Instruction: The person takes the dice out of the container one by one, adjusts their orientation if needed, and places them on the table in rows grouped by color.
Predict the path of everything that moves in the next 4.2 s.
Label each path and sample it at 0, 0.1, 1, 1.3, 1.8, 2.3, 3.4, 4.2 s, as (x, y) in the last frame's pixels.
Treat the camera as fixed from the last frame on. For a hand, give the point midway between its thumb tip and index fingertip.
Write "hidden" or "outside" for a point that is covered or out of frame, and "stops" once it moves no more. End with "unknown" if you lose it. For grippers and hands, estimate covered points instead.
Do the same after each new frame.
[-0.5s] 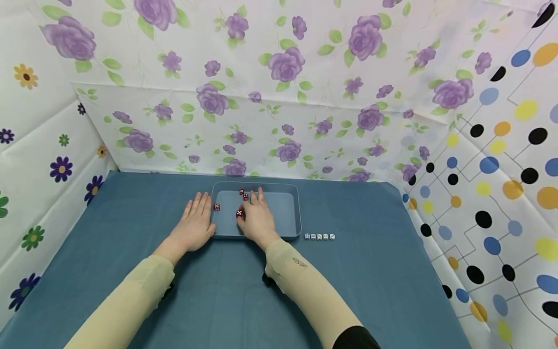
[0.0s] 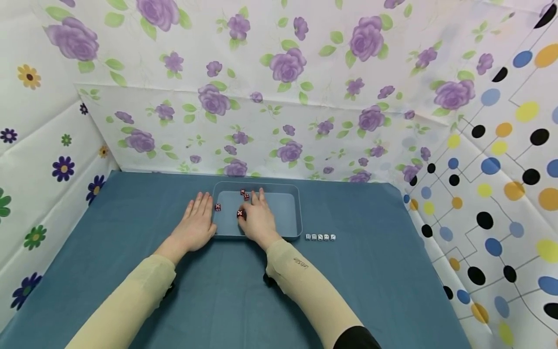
red die with white pips: (240, 213) (239, 213) (247, 212) (255, 213) (272, 215) (290, 218) (310, 244) (310, 245)
right hand: (238, 213) (238, 213) (245, 214) (252, 215) (268, 217) (286, 220) (305, 243) (305, 246)

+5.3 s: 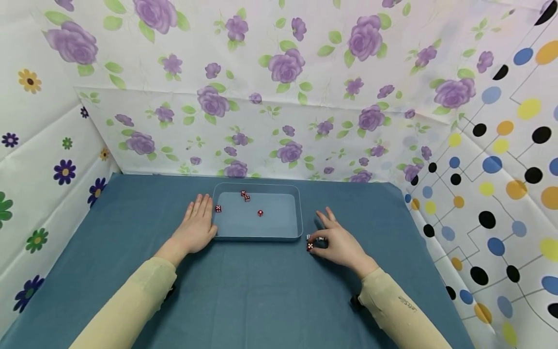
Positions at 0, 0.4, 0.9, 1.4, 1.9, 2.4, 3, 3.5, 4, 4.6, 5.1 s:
red die with white pips: (218, 209) (218, 209) (218, 209) (218, 209) (218, 209) (218, 209) (218, 209) (218, 210) (220, 211) (222, 207) (235, 205)
right hand: (306, 245) (304, 240) (286, 232) (257, 224) (236, 212) (223, 207) (218, 207) (217, 209) (219, 211) (219, 209) (233, 208)

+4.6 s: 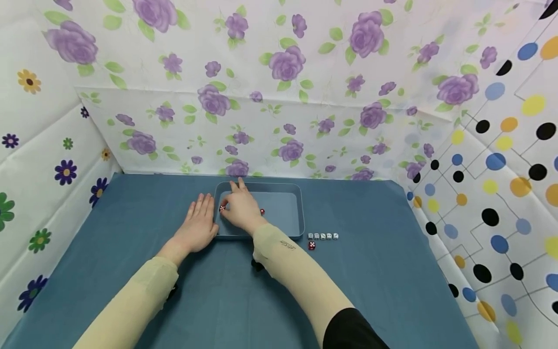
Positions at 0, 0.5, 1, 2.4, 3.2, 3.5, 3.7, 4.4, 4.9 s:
red die with white pips: (223, 207) (236, 204) (254, 207) (307, 226) (322, 243) stops
right hand: (221, 209) (234, 207) (251, 210) (302, 227) (316, 243) stops

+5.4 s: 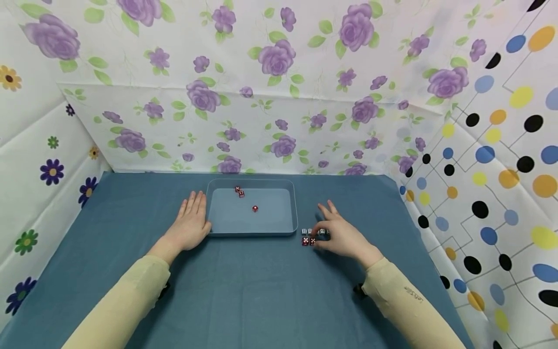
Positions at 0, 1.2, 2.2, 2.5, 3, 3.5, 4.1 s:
right hand: (309, 240) (267, 220) (252, 208) stops

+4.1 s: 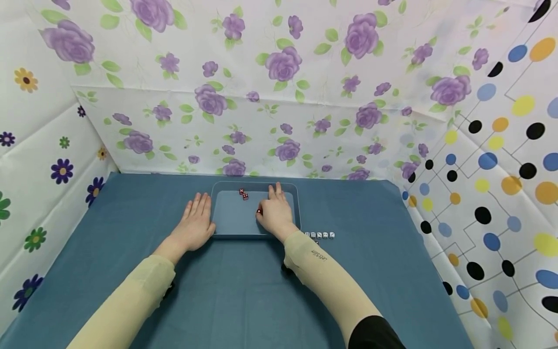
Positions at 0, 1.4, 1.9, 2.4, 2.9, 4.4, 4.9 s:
red die with white pips: (259, 211) (273, 214) (284, 216) (299, 220) (315, 228) (322, 245) (322, 245)
right hand: (257, 211) (269, 215) (279, 218) (294, 222) (310, 231) (318, 246) (317, 246)

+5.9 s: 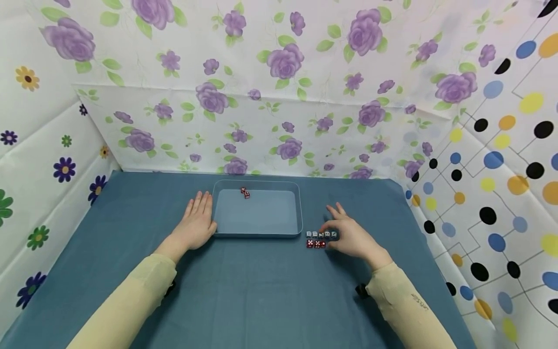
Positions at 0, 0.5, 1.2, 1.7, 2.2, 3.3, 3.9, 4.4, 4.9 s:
red die with white pips: (247, 195) (247, 195) (247, 195) (247, 195) (247, 195) (250, 199) (249, 200) (251, 203) (258, 202)
right hand: (319, 238) (290, 230) (257, 214) (251, 203) (247, 195) (249, 200) (248, 201) (248, 204) (256, 205)

